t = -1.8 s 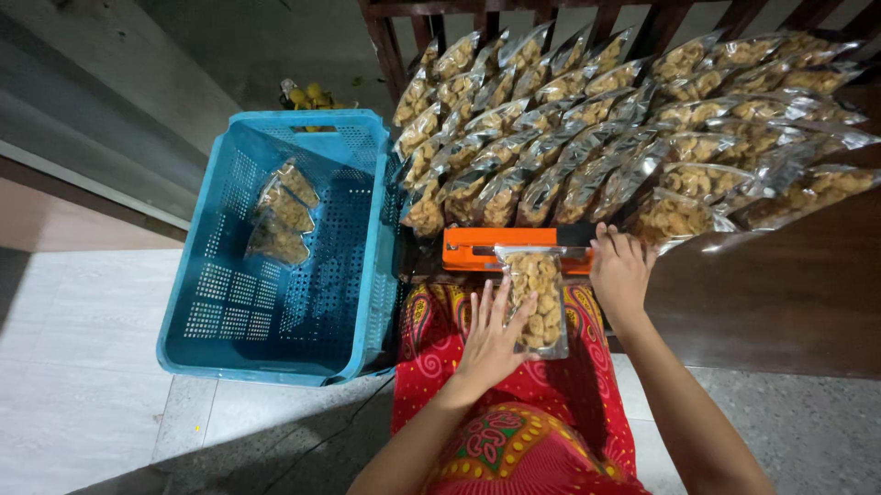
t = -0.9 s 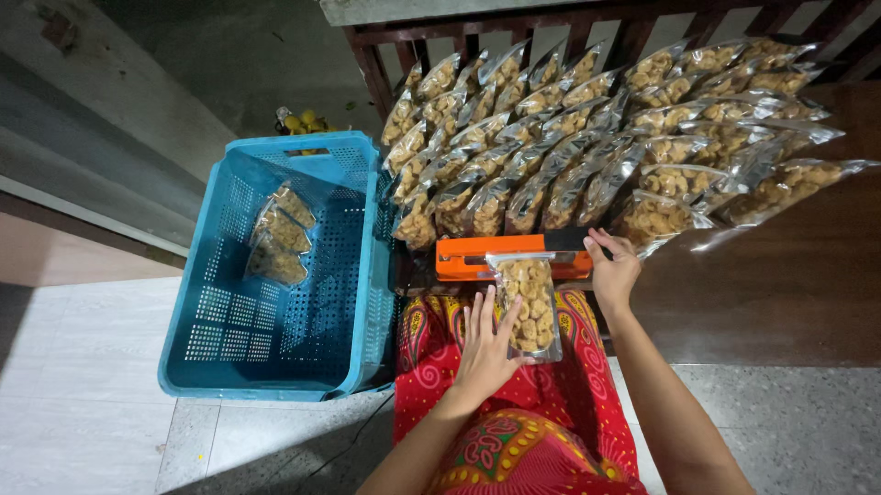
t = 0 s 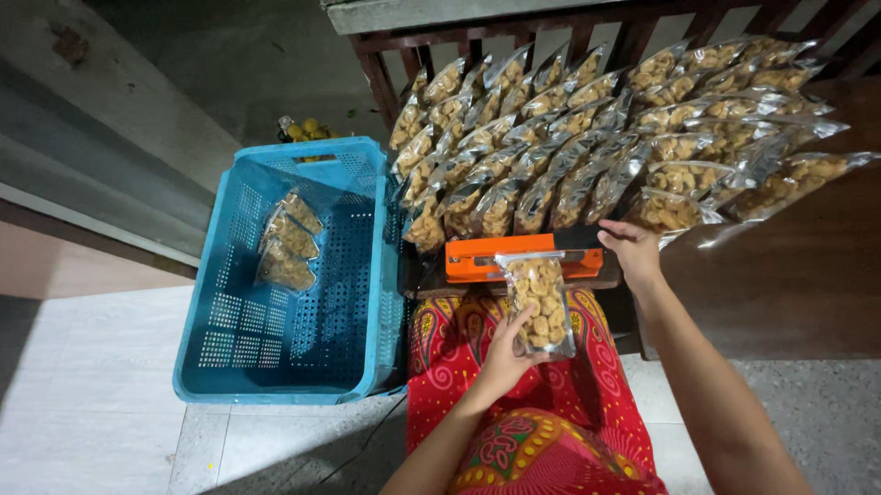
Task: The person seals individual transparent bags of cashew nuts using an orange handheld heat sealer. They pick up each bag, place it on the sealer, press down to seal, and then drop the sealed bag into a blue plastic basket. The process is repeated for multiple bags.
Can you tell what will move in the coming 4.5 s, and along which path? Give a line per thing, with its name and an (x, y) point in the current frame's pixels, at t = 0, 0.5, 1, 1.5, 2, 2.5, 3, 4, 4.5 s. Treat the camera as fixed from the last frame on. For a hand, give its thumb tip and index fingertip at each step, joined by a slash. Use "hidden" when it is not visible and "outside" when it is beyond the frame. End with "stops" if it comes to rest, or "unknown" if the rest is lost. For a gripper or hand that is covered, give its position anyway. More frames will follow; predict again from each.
clear bag of cashews: (538, 304) (542, 303) (547, 305) (541, 335) (497, 347) (395, 315) (305, 285) (289, 310) (284, 296)
left hand: (549, 356)/(535, 302) (553, 354)/(534, 302) (547, 358)/(538, 309) (534, 422)/(531, 353) (441, 373)/(436, 335) (326, 330)/(324, 307) (282, 297)/(260, 299) (270, 298)/(275, 297) (378, 224)/(385, 229)
right hand: (600, 235)/(602, 223) (600, 233)/(603, 220) (622, 240)/(617, 238) (558, 328)/(548, 323) (496, 325)/(479, 331) (355, 299)/(356, 295) (284, 301)/(285, 283) (287, 305)/(288, 296) (611, 236)/(604, 246)

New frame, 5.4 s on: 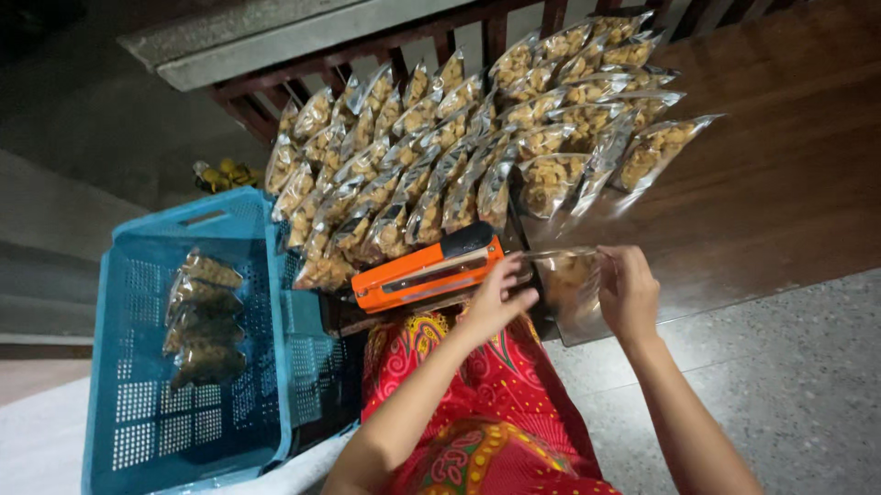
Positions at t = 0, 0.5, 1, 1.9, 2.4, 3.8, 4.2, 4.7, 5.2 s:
orange heat sealer with black handle: (428, 272) (428, 272) (429, 285) (433, 285) (430, 286) (423, 289) stops
clear bag of cashews: (567, 279) (474, 329) (456, 334) (462, 335) (458, 336) stops
left hand: (534, 297)/(517, 256) (459, 341)/(455, 323) (431, 336)/(437, 323) (440, 336)/(439, 325) (480, 374)/(418, 323) (471, 399)/(436, 343) (470, 393)/(433, 343) (464, 381)/(435, 338) (465, 393)/(445, 346)
right hand: (605, 268)/(604, 254) (491, 258)/(497, 246) (490, 240)/(495, 243) (499, 248)/(502, 254) (491, 249)/(495, 244) (480, 267)/(479, 253) (480, 267)/(480, 251) (478, 269)/(478, 252) (490, 272)/(481, 257)

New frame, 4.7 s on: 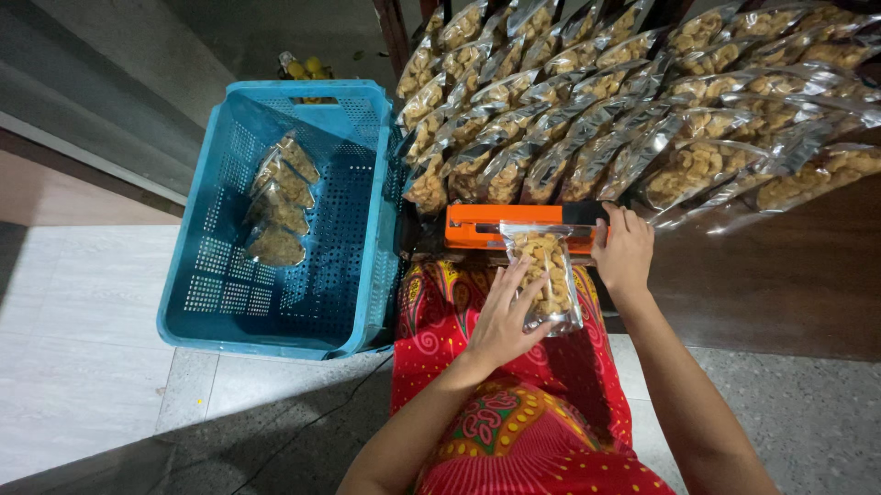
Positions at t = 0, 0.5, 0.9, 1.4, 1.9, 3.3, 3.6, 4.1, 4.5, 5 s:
clear bag of cashews: (542, 278) (541, 276) (544, 275) (544, 275) (541, 274) (539, 273) (544, 286) (372, 271) (255, 236) (257, 277)
left hand: (553, 324)/(545, 273) (546, 335)/(543, 285) (550, 320)/(544, 283) (553, 317)/(545, 281) (553, 317)/(545, 280) (534, 315)/(522, 262) (541, 343)/(538, 294) (388, 291)/(362, 260) (289, 242)/(257, 243) (287, 266)/(288, 272)
right hand: (600, 221)/(607, 205) (608, 229)/(606, 211) (608, 222)/(604, 212) (601, 245)/(603, 213) (595, 249)/(601, 212) (607, 206)/(619, 202) (566, 268)/(553, 268) (389, 273)/(402, 228) (290, 235)/(286, 217) (272, 276)/(261, 264)

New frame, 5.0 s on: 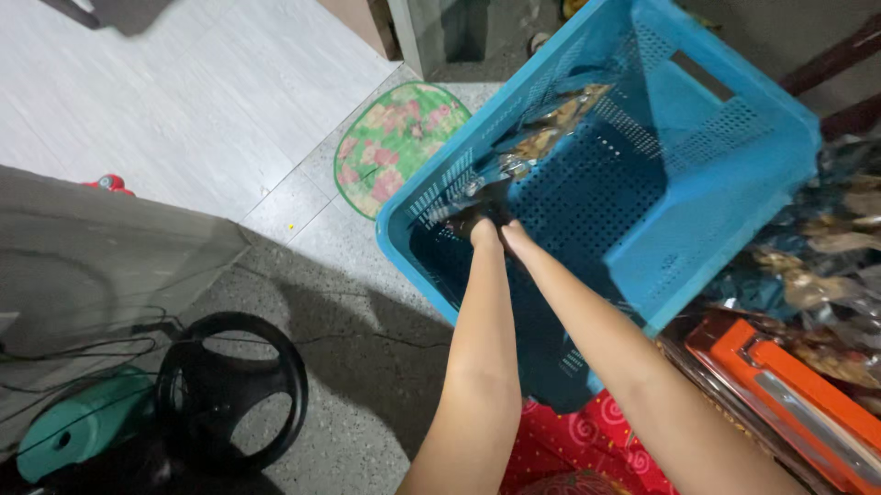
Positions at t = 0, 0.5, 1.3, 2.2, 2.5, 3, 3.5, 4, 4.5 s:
orange heat sealer with black handle: (805, 406) (805, 406) (805, 406) (805, 406) (805, 406) (805, 408) (790, 402) (769, 388) (795, 406)
clear bag of cashews: (472, 205) (469, 197) (517, 223) stops
left hand: (494, 207)/(483, 208) (490, 195)/(489, 201) outside outside outside outside outside/(794, 469) (813, 494)/(788, 464) outside
right hand: (481, 212)/(478, 190) (499, 214)/(494, 208) outside outside outside outside outside outside outside

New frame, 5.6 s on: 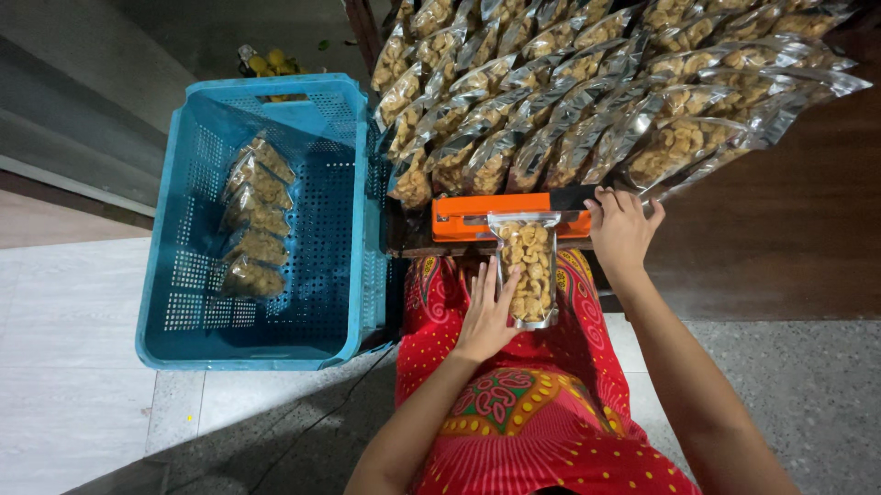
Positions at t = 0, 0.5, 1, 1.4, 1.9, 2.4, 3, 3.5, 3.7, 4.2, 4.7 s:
clear bag of cashews: (527, 269) (530, 270) (533, 268) (534, 266) (533, 267) (535, 267) (533, 267) (535, 267) (534, 266) (535, 276) (451, 285)
left hand: (526, 329)/(517, 266) (544, 327)/(524, 262) (546, 322)/(527, 261) (544, 323)/(529, 266) (543, 325)/(527, 268) (546, 324)/(529, 271) (544, 324)/(529, 273) (546, 317)/(531, 268) (545, 315)/(532, 268) (529, 323)/(519, 278) (449, 355)/(415, 285)
right hand: (591, 201)/(599, 192) (591, 203)/(599, 192) (591, 208)/(587, 191) (571, 223)/(582, 192) (568, 227)/(576, 196) (575, 227)/(578, 199) (582, 205)/(586, 198) (587, 206)/(587, 198) (586, 206)/(589, 198) (559, 258)/(551, 258) (463, 290)/(471, 248)

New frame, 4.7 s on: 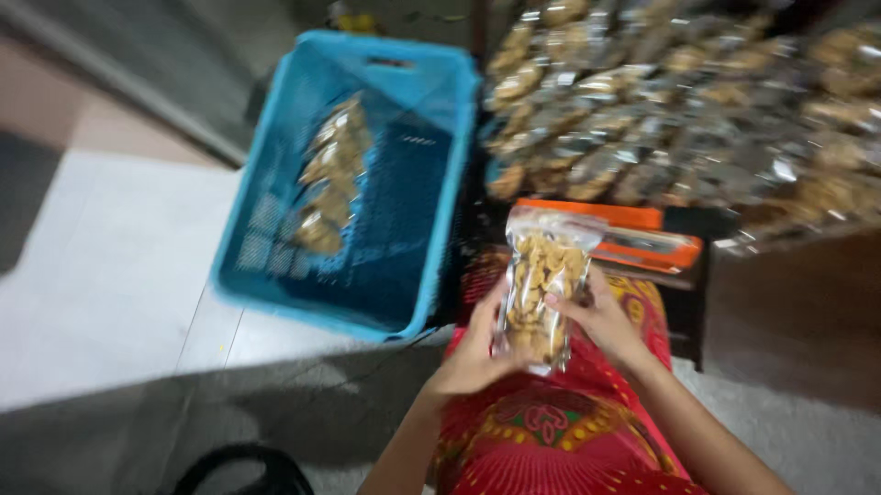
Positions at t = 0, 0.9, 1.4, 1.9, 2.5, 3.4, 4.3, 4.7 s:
clear bag of cashews: (545, 289) (332, 253) (313, 265) (305, 269) stops
clear bag of cashews: (879, 203) (879, 203) (879, 203) (879, 203) (879, 203) (879, 203) (856, 244) (748, 306)
left hand: (533, 358)/(505, 280) (358, 238)/(326, 258) (346, 247)/(332, 263) (334, 244)/(334, 251) (349, 191)/(360, 194) (670, 215)/(667, 253) (703, 285)/(710, 257) (729, 317)/(728, 276)
right hand: (549, 295)/(563, 255) (353, 245)/(341, 236) (320, 249)/(321, 261) (348, 227)/(343, 236) (678, 241)/(662, 249) (867, 339)/(841, 340) outside (830, 312)/(834, 285)

